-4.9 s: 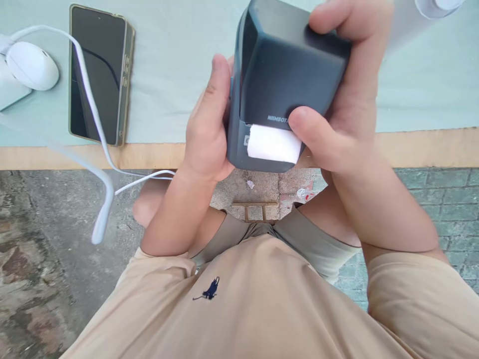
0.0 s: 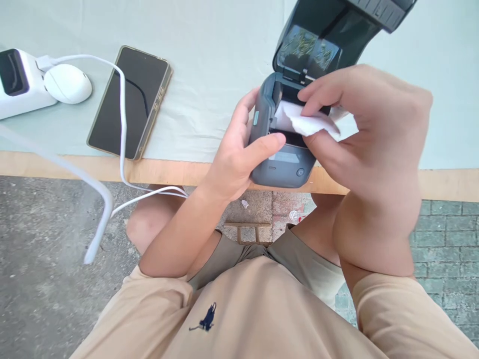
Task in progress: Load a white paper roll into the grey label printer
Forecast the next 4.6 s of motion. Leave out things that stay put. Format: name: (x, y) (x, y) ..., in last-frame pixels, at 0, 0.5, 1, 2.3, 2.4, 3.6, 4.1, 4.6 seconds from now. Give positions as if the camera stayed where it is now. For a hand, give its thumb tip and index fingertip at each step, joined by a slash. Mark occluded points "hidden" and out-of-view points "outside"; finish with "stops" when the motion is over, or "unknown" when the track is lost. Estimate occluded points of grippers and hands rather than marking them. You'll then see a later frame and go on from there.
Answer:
grey label printer: (288, 130) (287, 129) (292, 123) (288, 128) (289, 129) (288, 135) (286, 139) (288, 137)
thick white paper roll with narrow core: (299, 119) (289, 128) (293, 146) (284, 175) (285, 176) (290, 133) (297, 144) (440, 84)
left hand: (283, 132)/(281, 94) (284, 136)/(278, 93) (293, 163)/(250, 69) (212, 119)/(253, 110) (232, 110)/(261, 103) (262, 114)/(288, 97) (270, 128)/(288, 81) (263, 110)/(287, 95)
right hand: (311, 131)/(307, 120) (318, 141)/(319, 127) unknown

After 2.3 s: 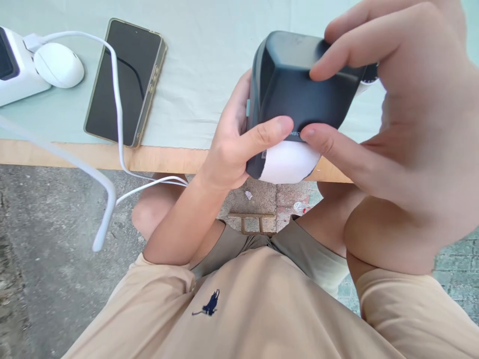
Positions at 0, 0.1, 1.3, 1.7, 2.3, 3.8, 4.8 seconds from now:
grey label printer: (296, 105) (297, 105) (295, 113) (292, 118) (296, 114) (292, 109) (300, 105)
thick white paper roll with narrow core: (290, 162) (290, 162) (298, 108) (305, 124) outside hidden (401, 68)
left hand: (211, 99)/(256, 88) (231, 87)/(265, 79) (265, 87)/(297, 64) (275, 103)/(297, 46) (267, 82)/(295, 62) (276, 81)/(296, 45) (297, 126)/(288, 54)

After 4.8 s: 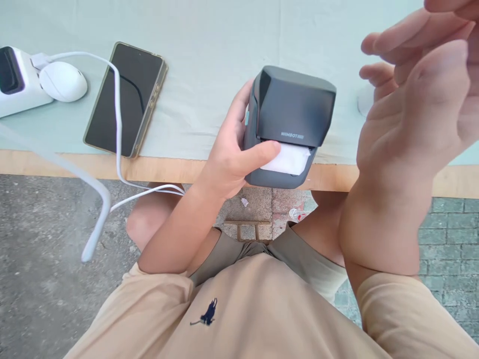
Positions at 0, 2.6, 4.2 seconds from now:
thin white paper roll with wide black core: (288, 158) (404, 69) hidden
thick white paper roll with narrow core: (365, 100) hidden (319, 95)
left hand: (284, 143)/(275, 81) (252, 100)/(275, 85) (270, 114)/(271, 71)

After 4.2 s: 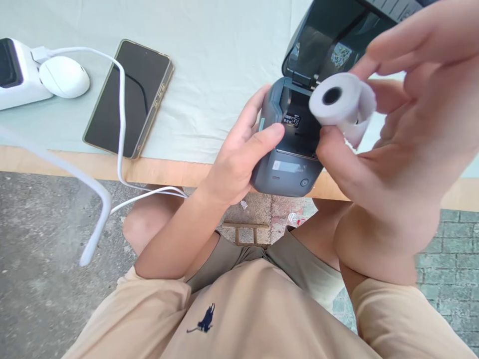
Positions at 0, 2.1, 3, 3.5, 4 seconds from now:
grey label printer: (290, 135) (301, 127) (303, 134) (298, 136) (297, 134)
thick white paper roll with narrow core: (343, 104) (304, 149) (288, 187) (286, 188) (285, 188)
left hand: (285, 120)/(286, 75) (297, 169)/(277, 72) (285, 122)/(290, 79) (292, 130)/(291, 101) (265, 106)/(294, 101)
right hand: (333, 130)/(360, 55) (358, 132)/(343, 118) unknown

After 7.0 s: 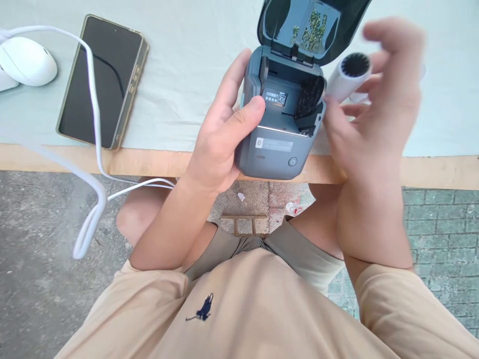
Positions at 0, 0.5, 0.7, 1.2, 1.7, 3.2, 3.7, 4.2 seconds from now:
thin white paper roll with wide black core: (347, 77) (312, 79) (285, 111) (283, 117) (284, 150) (283, 161) (283, 159) (292, 118)
thick white paper roll with narrow core: (421, 50) (403, 58) (393, 62) (393, 62) (393, 62) (393, 62) (393, 62) hidden
left hand: (261, 93)/(273, 44) (245, 113)/(254, 37) (240, 113)/(295, 54) (277, 129)/(266, 50) (277, 146)/(264, 52) (238, 79)/(287, 63) (240, 82)/(288, 83) (271, 114)/(283, 70)
right hand: (337, 104)/(362, 31) (311, 108)/(336, 42) (303, 116)/(301, 104) (322, 115)/(341, 72) unknown

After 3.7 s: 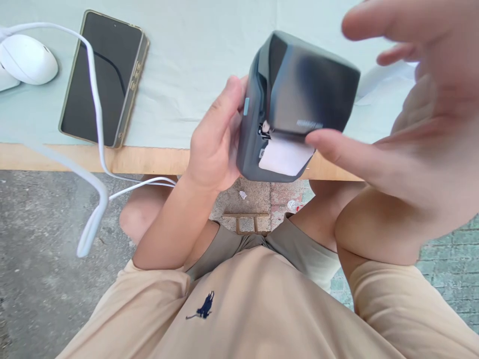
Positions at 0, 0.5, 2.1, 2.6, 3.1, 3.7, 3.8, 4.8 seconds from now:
grey label printer: (290, 108) (288, 114) (277, 106) (277, 106) (280, 112) stops
thin white paper roll with wide black core: (287, 156) (295, 115) (341, 80) stops
thick white paper roll with narrow core: (382, 78) hidden (394, 64) hidden hidden (289, 107) (290, 107) (288, 103)
left hand: (243, 78)/(292, 79) (275, 110)/(287, 65) (243, 75)/(281, 82) (243, 76)/(281, 81) (213, 79)/(272, 82) (268, 93)/(283, 58) (265, 89)/(280, 57) (283, 109)/(284, 58)

